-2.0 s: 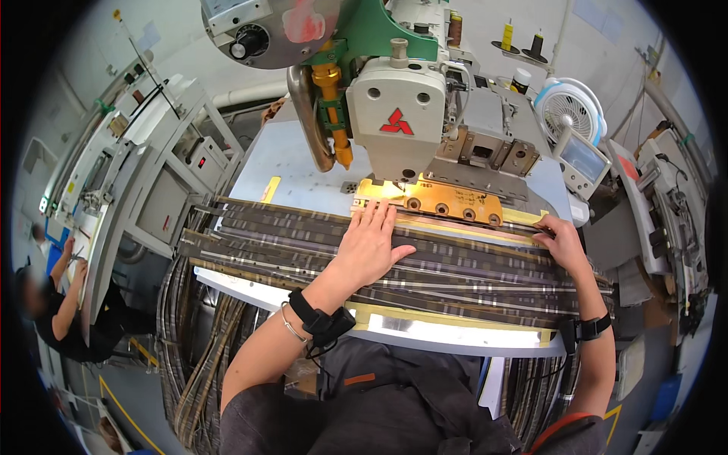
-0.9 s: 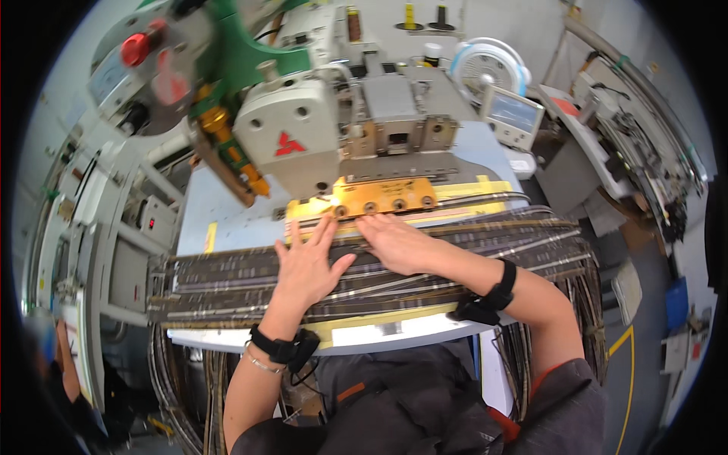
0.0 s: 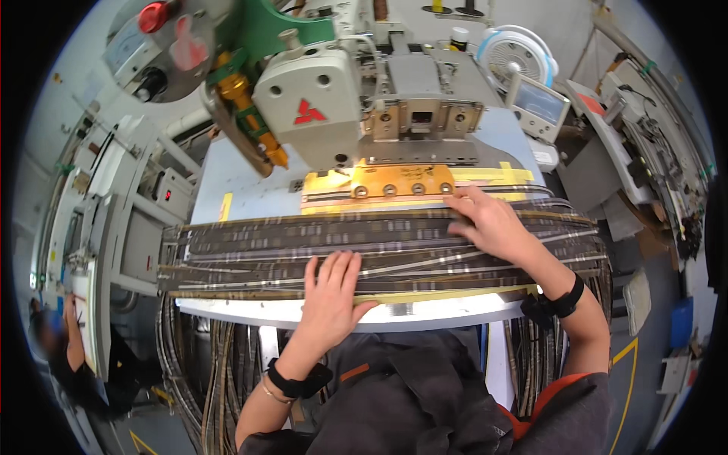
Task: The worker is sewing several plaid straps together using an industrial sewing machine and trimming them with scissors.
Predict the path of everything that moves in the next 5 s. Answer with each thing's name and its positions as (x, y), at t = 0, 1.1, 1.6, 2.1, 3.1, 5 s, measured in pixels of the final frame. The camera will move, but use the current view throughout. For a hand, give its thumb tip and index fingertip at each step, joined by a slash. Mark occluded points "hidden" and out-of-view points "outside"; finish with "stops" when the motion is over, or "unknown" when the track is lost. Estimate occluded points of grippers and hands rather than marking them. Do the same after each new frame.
bundle of plaid straps: (384, 253) (386, 241) (398, 241) (398, 238) (403, 239) (411, 235)
left hand: (369, 302)/(357, 258) (383, 286)/(355, 249) (391, 287)/(360, 249) (388, 287)/(359, 250) (384, 286)/(356, 252) (380, 284)/(352, 251)
right hand: (455, 230)/(450, 202) (426, 241)/(417, 204) (425, 244)/(415, 208) (449, 240)/(435, 210) (459, 240)/(447, 211) (469, 239)/(456, 209)

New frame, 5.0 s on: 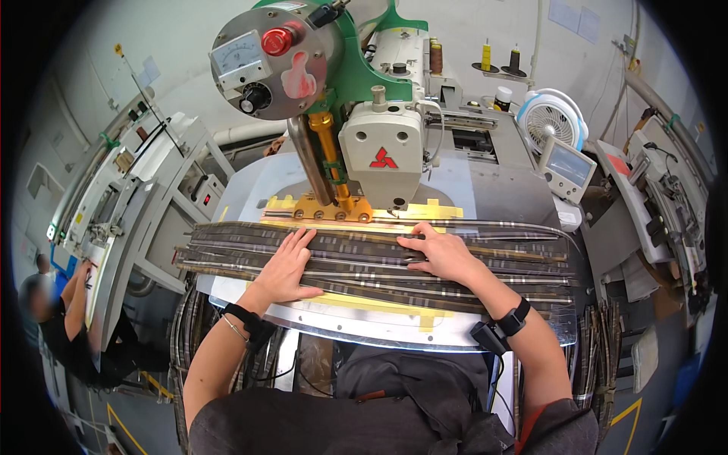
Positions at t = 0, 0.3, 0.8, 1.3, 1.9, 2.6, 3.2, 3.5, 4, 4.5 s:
bundle of plaid straps: (366, 262) (365, 262) (365, 261) (365, 262) (342, 259) (322, 257) (335, 263) (336, 263) (335, 263) (324, 260)
left hand: (321, 292)/(304, 260) (319, 292)/(301, 259) (320, 292)/(300, 258) (318, 291)/(299, 258) (336, 291)/(315, 257) (334, 293)/(320, 257) (317, 252)/(314, 221) (319, 255)/(315, 221) (322, 256)/(315, 221) (325, 295)/(318, 255)
right hand: (409, 269)/(401, 241) (405, 269)/(397, 242) (405, 268)/(397, 241) (402, 269)/(395, 241) (419, 269)/(406, 237) (381, 266)/(368, 234) stops

